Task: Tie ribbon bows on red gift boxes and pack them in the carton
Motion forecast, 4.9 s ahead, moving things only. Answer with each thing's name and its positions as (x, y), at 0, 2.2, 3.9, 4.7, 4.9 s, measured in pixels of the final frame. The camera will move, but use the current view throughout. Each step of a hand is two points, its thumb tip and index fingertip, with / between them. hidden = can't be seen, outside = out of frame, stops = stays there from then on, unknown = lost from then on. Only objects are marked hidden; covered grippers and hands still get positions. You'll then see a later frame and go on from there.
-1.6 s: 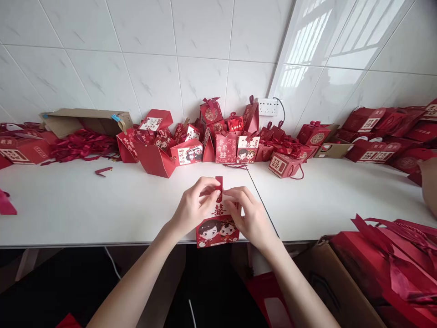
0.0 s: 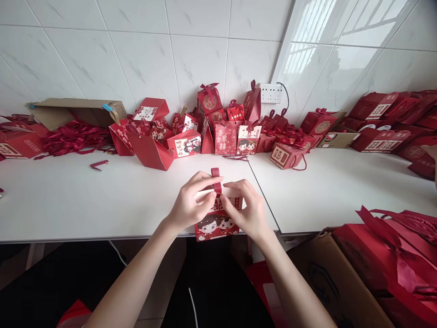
plain red triangular gift box with window: (150, 151) (150, 151) (150, 151) (171, 142) (212, 195)
left hand: (216, 191)/(225, 180) (378, 307)/(407, 305) (220, 176)/(226, 170) (143, 167)/(141, 163) (168, 161)/(171, 161)

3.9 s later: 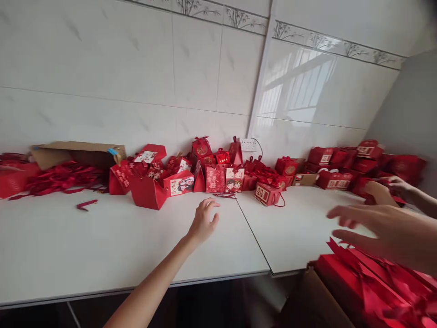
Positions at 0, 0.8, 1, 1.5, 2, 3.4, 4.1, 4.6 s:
plain red triangular gift box with window: (148, 192) (173, 183) (207, 232) (226, 248) (222, 241) (224, 240) (239, 245) (301, 277)
left hand: (213, 213)/(218, 207) (140, 206)/(139, 202) (166, 200)/(168, 200) (226, 228)/(220, 221) (228, 218)/(223, 208) (215, 229)/(209, 200) (223, 226)/(218, 215) (260, 240)/(265, 230)
right hand: (304, 229)/(304, 220) (191, 174)/(190, 170) (220, 201)/(218, 197) (246, 215)/(233, 218) (231, 220)/(229, 222) (234, 234)/(235, 218) (253, 240)/(238, 244) (345, 304)/(333, 296)

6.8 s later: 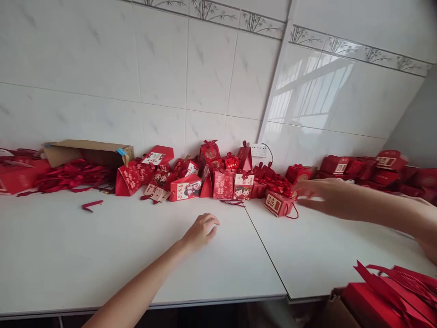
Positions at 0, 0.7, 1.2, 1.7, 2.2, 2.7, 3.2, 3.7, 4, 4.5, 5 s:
red triangular gift box with bride and groom picture: (186, 189) (180, 182) (204, 255) (227, 269) (231, 269) (239, 262) (240, 276) stops
left hand: (215, 226)/(220, 228) (184, 212)/(188, 214) (201, 214)/(205, 210) (225, 245)/(206, 223) (224, 242)/(224, 237) (251, 289)/(251, 244) (245, 229)/(240, 237) (241, 229)/(241, 233) (242, 230)/(241, 236) (236, 251)/(231, 248) (235, 247)/(231, 253)
right hand: (291, 198)/(294, 199) (188, 176)/(183, 175) (216, 227)/(215, 230) (245, 245)/(241, 255) (233, 226)/(228, 223) (247, 261)/(239, 247) (244, 248)/(240, 243) (244, 250)/(243, 251) (244, 248)/(244, 253) (244, 249)/(246, 259) (248, 253)/(242, 243)

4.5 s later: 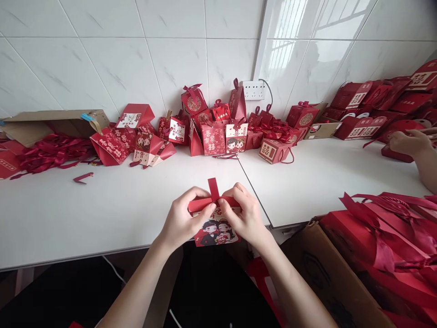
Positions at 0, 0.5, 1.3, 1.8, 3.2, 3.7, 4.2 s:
red triangular gift box with bride and groom picture: (216, 221) (215, 221) (244, 213) (241, 216) outside outside hidden
left hand: (213, 202)/(211, 200) (214, 199)/(212, 203) (235, 240)/(219, 203) (214, 199)/(223, 202) (306, 251)/(330, 237) (304, 251)/(330, 238) (224, 189)/(229, 190)
right hand: (222, 200)/(223, 208) (226, 203)/(220, 195) (253, 207)/(245, 201) (286, 213)/(257, 217) unknown

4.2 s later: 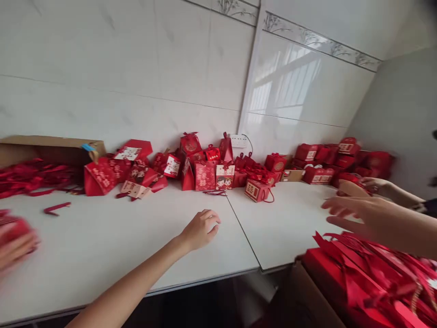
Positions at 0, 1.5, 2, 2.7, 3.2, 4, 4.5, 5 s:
red gift box with satin bow and cord handles: (12, 239) (191, 229) (205, 235) (211, 244) (209, 245) (205, 249) (208, 251) (208, 252)
right hand: (327, 218)/(326, 213) (210, 244)/(208, 212) (194, 260)/(201, 288) (191, 266)/(179, 294) (232, 239)/(235, 267) (212, 226)/(222, 238) (222, 232)/(232, 248) (222, 231)/(232, 251)

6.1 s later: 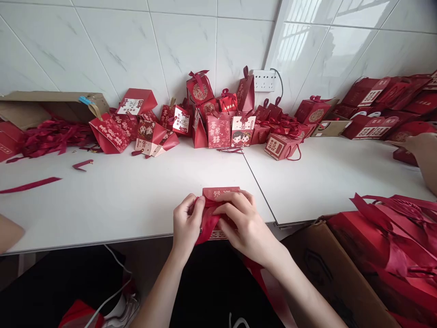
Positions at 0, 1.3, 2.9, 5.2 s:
left hand: (202, 197)/(191, 215) (222, 203)/(221, 202) (169, 155)/(176, 156) unknown
right hand: (220, 214)/(212, 215) (245, 225)/(242, 247) (248, 279)/(251, 293) (232, 232)/(245, 179)

